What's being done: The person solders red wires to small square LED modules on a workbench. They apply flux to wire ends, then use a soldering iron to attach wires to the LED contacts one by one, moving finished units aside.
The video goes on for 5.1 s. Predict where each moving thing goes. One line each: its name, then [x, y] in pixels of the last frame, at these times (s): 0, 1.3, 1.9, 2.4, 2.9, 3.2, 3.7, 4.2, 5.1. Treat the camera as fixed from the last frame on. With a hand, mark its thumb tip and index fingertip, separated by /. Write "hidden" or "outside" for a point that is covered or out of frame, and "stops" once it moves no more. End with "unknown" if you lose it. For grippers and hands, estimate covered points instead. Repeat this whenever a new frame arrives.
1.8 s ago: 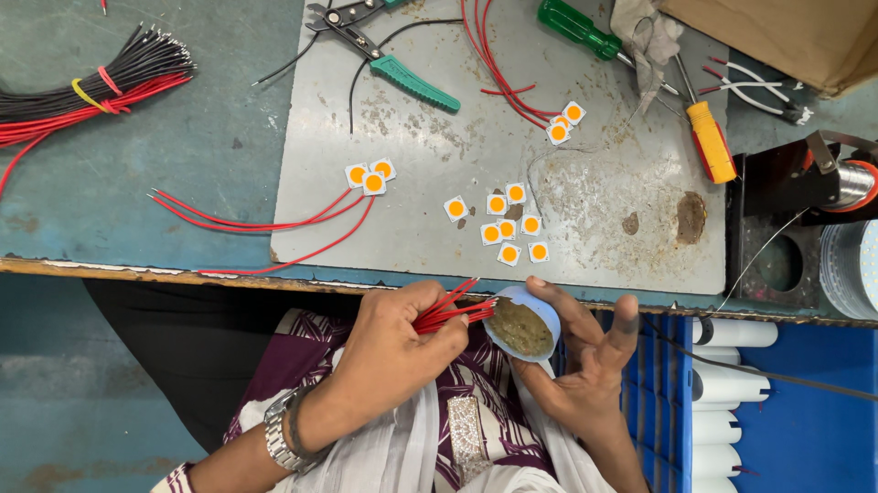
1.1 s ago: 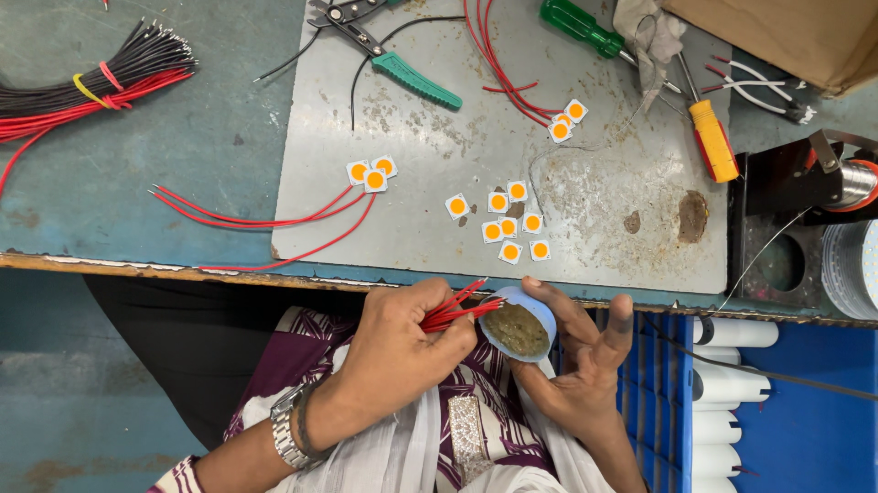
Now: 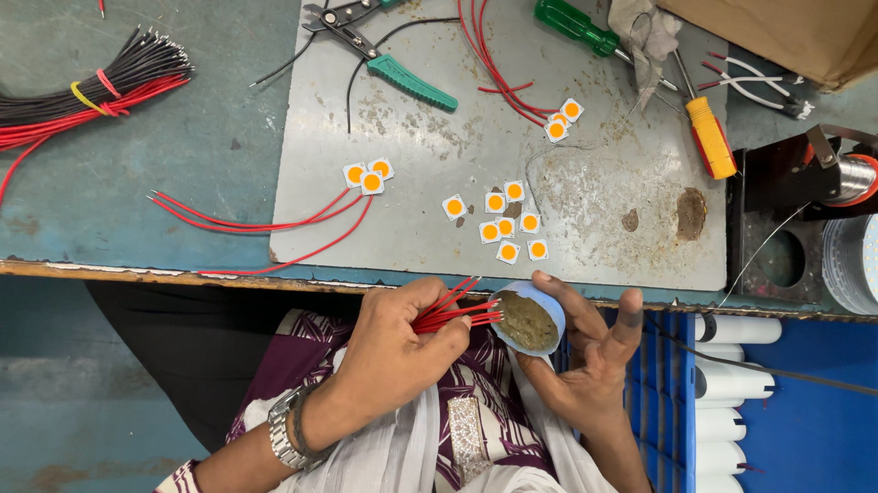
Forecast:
small blue flux cup: [527, 319] [654, 209] stops
small bunch of red wires: [447, 312] [368, 260] [348, 225] [358, 231] [363, 232] [382, 233] [386, 243] stops
blue soldering iron: hidden hidden hidden [821, 390] [498, 185] [508, 203] [652, 267] [640, 298] [637, 287]
square LED module: [454, 207] [454, 207] [454, 207] [454, 207] [458, 207] [465, 224] [467, 235] stops
left hand: [458, 323]/[426, 333] [435, 269]/[426, 257] [414, 245]/[404, 235] [422, 248]/[421, 229] [430, 248]/[428, 231] [439, 258]/[443, 229] [433, 279]/[443, 239] [439, 280]/[444, 239] [443, 276]/[441, 243]
right hand: [521, 345]/[636, 290] [876, 298]/[863, 286] unknown

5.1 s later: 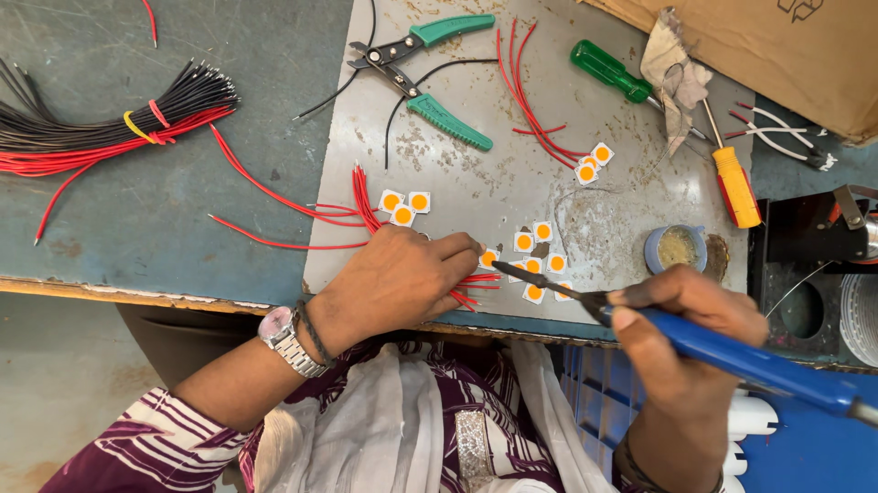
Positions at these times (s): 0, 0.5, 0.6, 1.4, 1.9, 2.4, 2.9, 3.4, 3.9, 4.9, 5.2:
small bunch of red wires: [405, 259] [387, 252] [385, 255] [392, 257] [392, 237] [389, 239] [394, 235] [395, 247] [398, 247] [406, 254] [407, 256]
blue soldering iron: [656, 323] [766, 341] [762, 367] [728, 342] [741, 326] [584, 274] [546, 247] [546, 247] [541, 249] [697, 345] [670, 349]
square LED module: [488, 257] [488, 257] [488, 257] [488, 257] [491, 176] stops
square LED module: [517, 270] [517, 270] [517, 270] [517, 270] [517, 270] [517, 270] [506, 265] [500, 265] [498, 270] stops
square LED module: [532, 266] [532, 266] [532, 266] [532, 266] [532, 266] [532, 266] [515, 247] [498, 245] stops
square LED module: [524, 241] [524, 241] [524, 241] [524, 241] [524, 241] [524, 241] [514, 221] [508, 214] stops
left hand: [458, 296]/[458, 264] [444, 302]/[458, 261] [443, 303]/[459, 260] [445, 303]/[461, 267] [449, 261]/[456, 237] [450, 276]/[457, 257] [468, 258]/[443, 249] [462, 278]/[453, 266] [460, 280]/[470, 251] [464, 303]/[473, 266] [471, 304]/[472, 267]
right hand: [623, 309]/[626, 301] [784, 337]/[766, 328] [774, 348]/[763, 347] [726, 321]/[722, 320] [764, 324]/[752, 313] [555, 299]/[567, 275] [513, 278]/[535, 247] [500, 281]/[529, 249] [494, 282]/[527, 247] [718, 342]/[745, 327] [662, 336]/[659, 324]

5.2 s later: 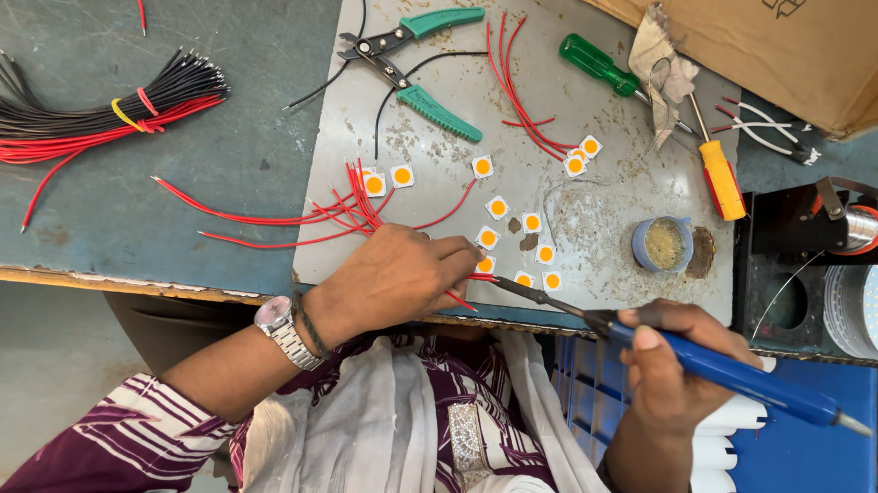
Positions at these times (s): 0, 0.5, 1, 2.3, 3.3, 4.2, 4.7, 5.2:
small bunch of red wires: [399, 251] [402, 251] [405, 252] [406, 251] [395, 254] [357, 218] [385, 219] [355, 177]
blue soldering iron: [658, 342] [639, 329] [651, 331] [643, 330] [707, 314] [577, 210] [547, 192] [539, 193]
square LED module: [484, 264] [484, 264] [484, 264] [484, 264] [484, 264] [456, 202] [472, 242] [441, 247]
left hand: [463, 299]/[464, 262] [466, 299]/[465, 264] [464, 301]/[466, 265] [467, 301]/[465, 268] [451, 298]/[458, 272] [425, 219]/[435, 190] [455, 242]/[457, 224] [437, 162]/[420, 163]
right hand: [651, 330]/[649, 318] [615, 307]/[612, 296] [622, 309]/[622, 303] [612, 308]/[613, 297] [710, 299]/[699, 292] [549, 251]/[566, 218] [511, 235]/[534, 198] [501, 244]/[525, 204]

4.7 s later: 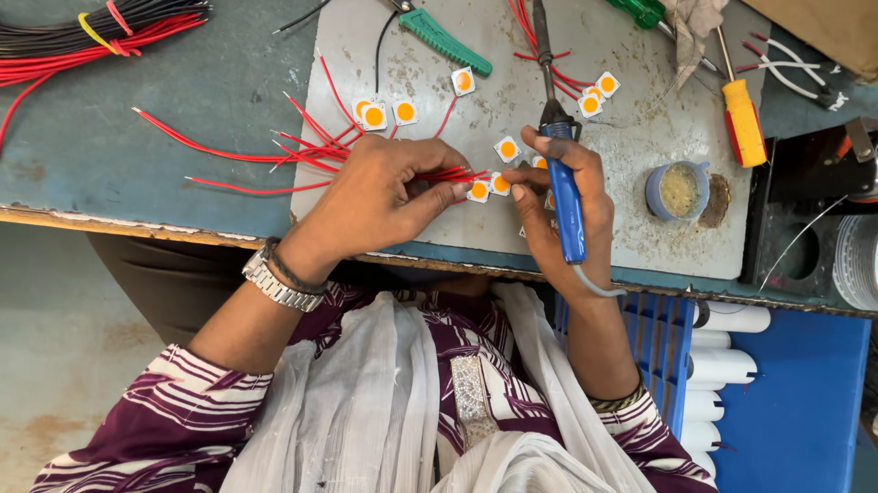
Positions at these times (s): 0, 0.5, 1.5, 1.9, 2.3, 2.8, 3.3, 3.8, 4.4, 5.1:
small bunch of red wires: [384, 167] [351, 121] [377, 146] [382, 178] [395, 187] [400, 185] [405, 186] stops
blue soldering iron: [557, 140] [548, 141] [534, 160] [528, 166] [530, 175] [665, 251] [639, 272] [627, 277] [639, 270] [658, 272]
square LED module: [477, 190] [445, 196] [384, 108] stops
square LED module: [501, 183] [497, 193] [492, 197] [492, 200] [493, 209] [502, 205] stops
left hand: [459, 192]/[460, 173] [440, 105]/[422, 107] [446, 174]/[436, 162] [452, 216]/[450, 202] [455, 229]/[466, 207] [457, 229]/[474, 205] [464, 233]/[474, 208] [468, 235]/[475, 209] [469, 236]/[480, 207] [469, 238]/[482, 205]
right hand: [517, 187]/[543, 146] [506, 197]/[533, 152] [498, 208]/[518, 166] [487, 216]/[513, 173] [495, 221]/[517, 177] [677, 248]/[672, 231] [630, 257]/[626, 244] [603, 258]/[606, 247] [613, 246]/[614, 236] [634, 250]/[639, 240]

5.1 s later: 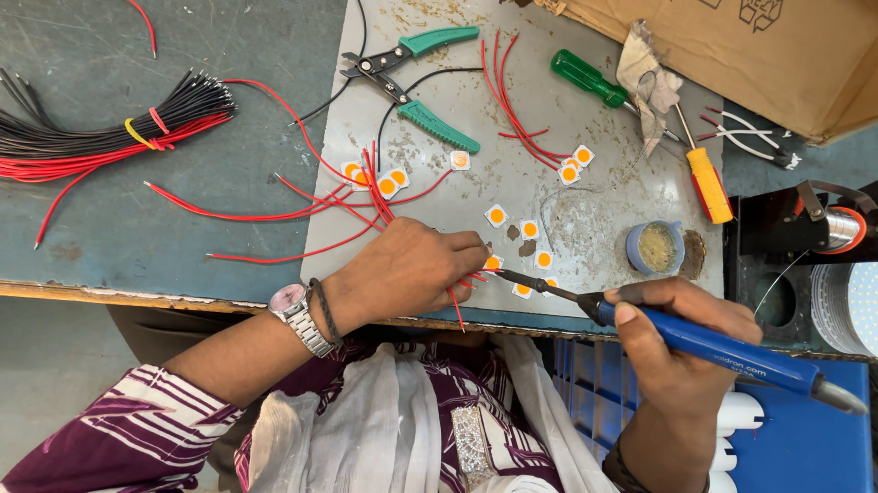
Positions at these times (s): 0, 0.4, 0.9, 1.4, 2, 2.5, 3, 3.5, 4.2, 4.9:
small bunch of red wires: [409, 244] [411, 243] [414, 244] [414, 243] [411, 237] [378, 199] [382, 214] [380, 227] [381, 221] [385, 216]
blue soldering iron: [642, 322] [630, 315] [643, 317] [648, 316] [691, 259] [606, 214] [538, 176] [528, 203] [527, 195] [549, 189]
square LED module: [492, 263] [492, 263] [492, 263] [492, 263] [493, 262] [466, 121] [475, 164] stops
square LED module: [497, 215] [497, 215] [497, 215] [497, 215] [497, 215] [497, 215] [498, 212] [485, 239] stops
left hand: [464, 290]/[476, 259] [466, 291]/[477, 260] [467, 290]/[477, 259] [468, 290]/[478, 258] [471, 274]/[478, 248] [451, 190]/[448, 173] [461, 225]/[463, 212] [462, 255]/[463, 244] [464, 260]/[463, 238] [462, 251]/[468, 233]
right hand: [618, 301]/[622, 291] [603, 297]/[607, 285] [619, 300]/[621, 287] [625, 298]/[627, 286] [710, 259]/[703, 247] [572, 231]/[600, 194] [500, 225]/[525, 183] [491, 251]/[515, 214] [495, 250]/[519, 208] [516, 235]/[538, 200]

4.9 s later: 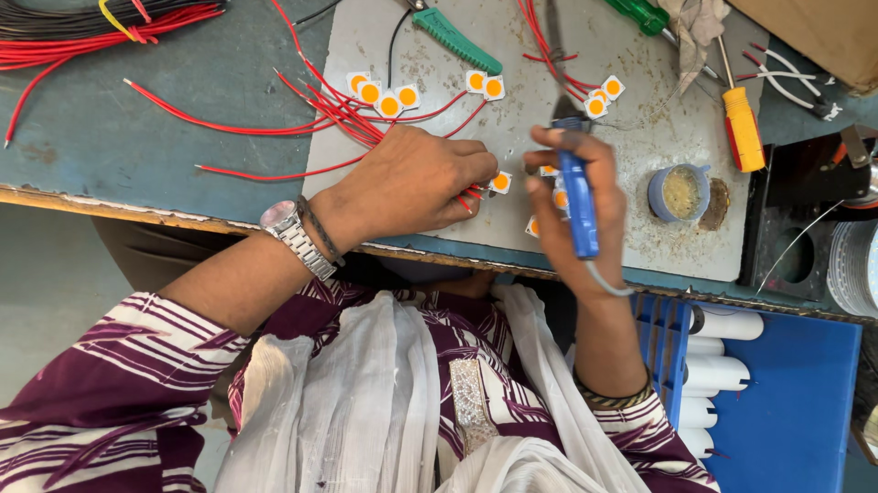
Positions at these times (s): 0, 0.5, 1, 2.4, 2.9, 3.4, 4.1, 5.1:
blue soldering iron: [571, 130] [684, 159] [728, 164] [744, 204] [732, 215] [716, 227] [704, 227] [702, 233]
right hand: [530, 181]/[557, 142] [665, 193]/[706, 153] [716, 197]/[753, 163] [796, 210]/[773, 209] [780, 219]/[758, 224] [757, 217]/[759, 219] [734, 211]/[737, 215] [724, 214]/[725, 220]

